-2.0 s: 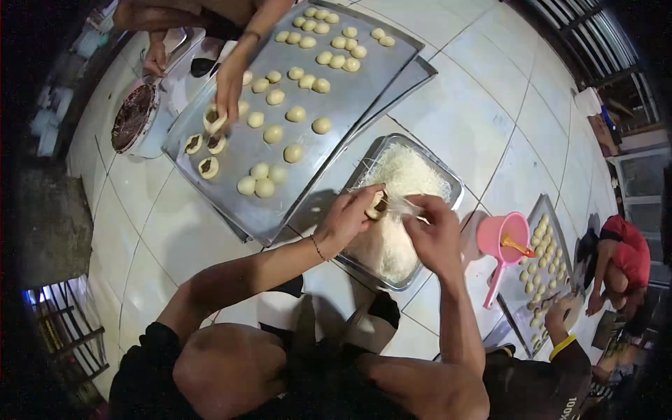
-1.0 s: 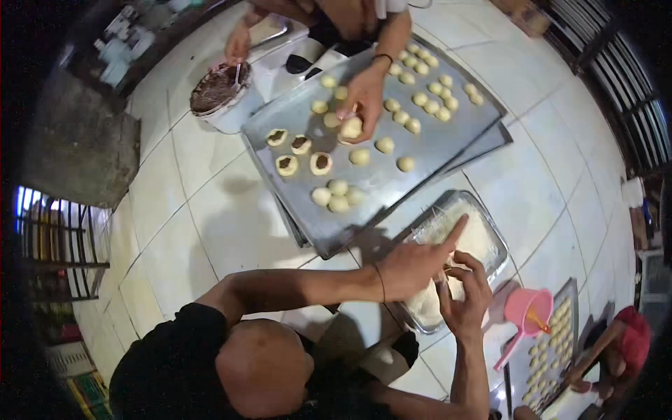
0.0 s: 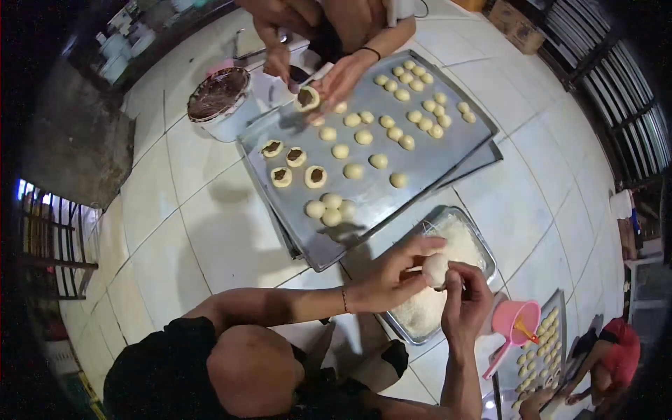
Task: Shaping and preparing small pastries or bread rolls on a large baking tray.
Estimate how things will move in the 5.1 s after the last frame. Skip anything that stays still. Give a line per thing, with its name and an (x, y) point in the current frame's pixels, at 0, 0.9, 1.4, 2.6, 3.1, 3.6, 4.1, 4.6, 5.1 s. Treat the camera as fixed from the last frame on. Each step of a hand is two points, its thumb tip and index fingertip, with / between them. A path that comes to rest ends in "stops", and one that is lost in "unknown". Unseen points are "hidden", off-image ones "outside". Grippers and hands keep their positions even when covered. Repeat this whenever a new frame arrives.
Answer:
filled dough bun: (436, 270) (371, 250) (350, 194) stops
filled dough bun: (316, 176) (316, 176) (316, 176) (428, 254) (441, 269) (447, 277) (443, 273) (445, 278) (401, 293)
left hand: (431, 279)/(445, 245) (370, 255)/(377, 245) (340, 189)/(339, 167) (415, 229)/(426, 245) (429, 271)/(439, 256) (436, 279)/(468, 247) (432, 279)/(440, 253) (432, 279)/(445, 256) (403, 280)/(420, 288)
right hand: (449, 276)/(448, 269) (398, 299)/(398, 286) (452, 287)/(456, 279) (450, 294)/(450, 286) (437, 287)/(444, 271) (444, 283)/(448, 275) (448, 286)/(452, 273) (452, 285)/(456, 278) (409, 299)/(411, 290)

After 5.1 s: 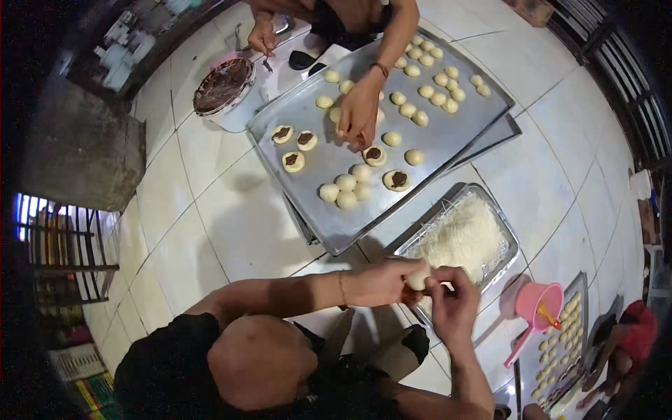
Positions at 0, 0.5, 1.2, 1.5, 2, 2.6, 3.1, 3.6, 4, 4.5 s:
filled dough bun: (418, 276) (357, 168) (347, 166) stops
filled dough bun: (293, 162) (293, 162) (293, 162) (293, 162) (392, 185) (452, 251) (465, 271) (453, 255) (446, 253) (439, 260)
left hand: (420, 262)/(438, 270) (351, 168)/(349, 151) (337, 169)/(330, 152) (283, 168)/(273, 152) (370, 182)/(382, 163) (444, 256)/(456, 242) (449, 257)/(474, 234) (452, 260)/(467, 217) (441, 256)/(453, 234) (440, 251)/(451, 256)
right hand: (427, 282)/(429, 272) (441, 281)/(441, 270) (458, 274)/(462, 267) (467, 270)/(475, 258) (466, 283)/(466, 276) (450, 263)/(459, 249) (455, 268)/(459, 255) (461, 263)/(465, 253) (456, 264)/(459, 255) (449, 273)/(450, 262)

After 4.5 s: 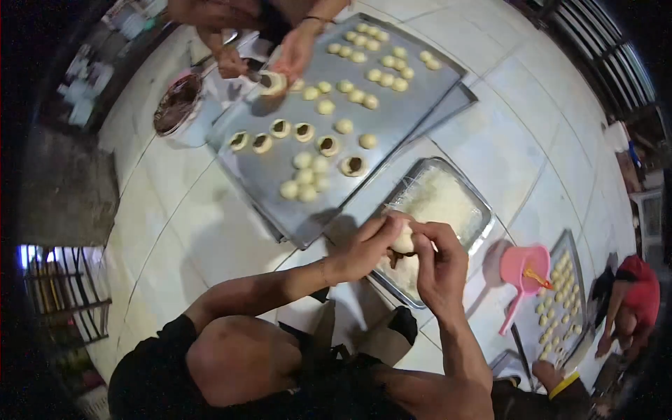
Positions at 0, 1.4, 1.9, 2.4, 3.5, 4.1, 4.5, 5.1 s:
filled dough bun: (402, 236) (290, 171) stops
filled dough bun: (261, 142) (263, 142) (326, 147) (370, 197) (409, 222) (411, 225) (417, 228) (426, 237)
left hand: (399, 227)/(413, 231) (262, 147)/(264, 146) (309, 144)/(329, 138) (349, 171)/(376, 183) (407, 231)/(417, 215) (401, 227)/(407, 187) (413, 223)/(414, 183) (412, 249)/(420, 212)
right hand: (412, 248)/(412, 236) (434, 246)/(439, 236) (443, 247)/(447, 233) (444, 246)/(447, 238) (417, 239)/(425, 216) (422, 242)/(425, 230) (427, 242)/(429, 227) (432, 241)/(434, 235)

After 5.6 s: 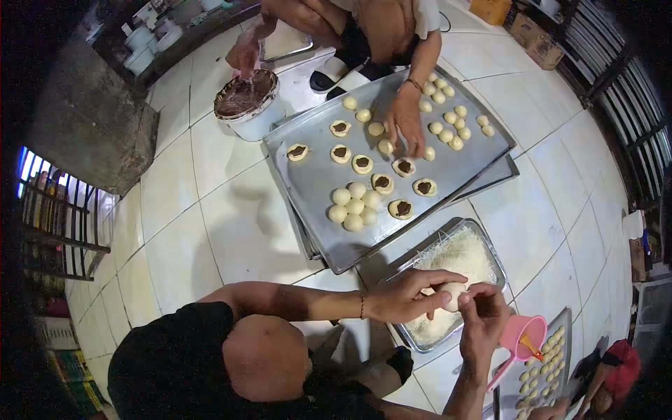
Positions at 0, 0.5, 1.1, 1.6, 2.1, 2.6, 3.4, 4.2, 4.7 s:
filled dough bun: (453, 296) (389, 271) (317, 166) stops
filled dough bun: (297, 152) (297, 152) (297, 152) (313, 133) (429, 240) (444, 265) (448, 277) (457, 272) (376, 198)
left hand: (444, 300)/(457, 291) (389, 260)/(401, 263) (299, 178)/(295, 171) (302, 141)/(303, 132) (413, 230)/(430, 230) (445, 272)/(453, 255) (437, 274)/(456, 242) (452, 274)/(457, 254) (368, 189)/(391, 201)
right hand: (463, 297)/(466, 291) (413, 298)/(414, 281) (455, 306)/(463, 295) (465, 302)/(477, 288) (474, 290)/(472, 288) (459, 281)/(467, 262) (454, 290)/(462, 280) (463, 291)/(469, 279) (387, 202)/(386, 195)

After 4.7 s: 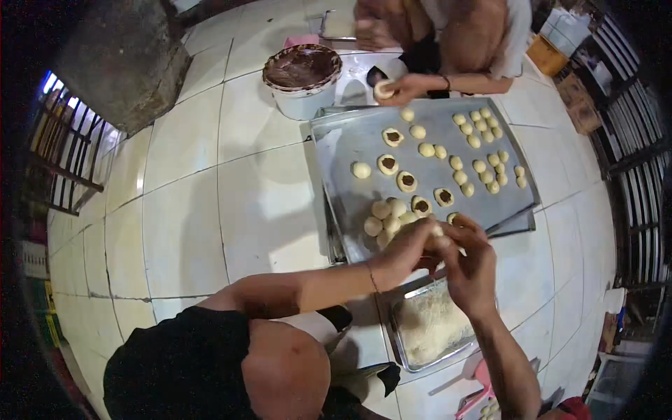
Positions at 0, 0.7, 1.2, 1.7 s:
filled dough bun: (361, 170) (353, 164) stops
filled dough bun: (437, 234) (363, 167) stops
left hand: (433, 224)/(449, 241) (347, 171)/(359, 149) (350, 170)/(357, 153) (349, 291)/(345, 282)
right hand: (447, 242)/(446, 235) (353, 176)/(362, 164) (431, 324)/(425, 310) (433, 358)/(435, 343)

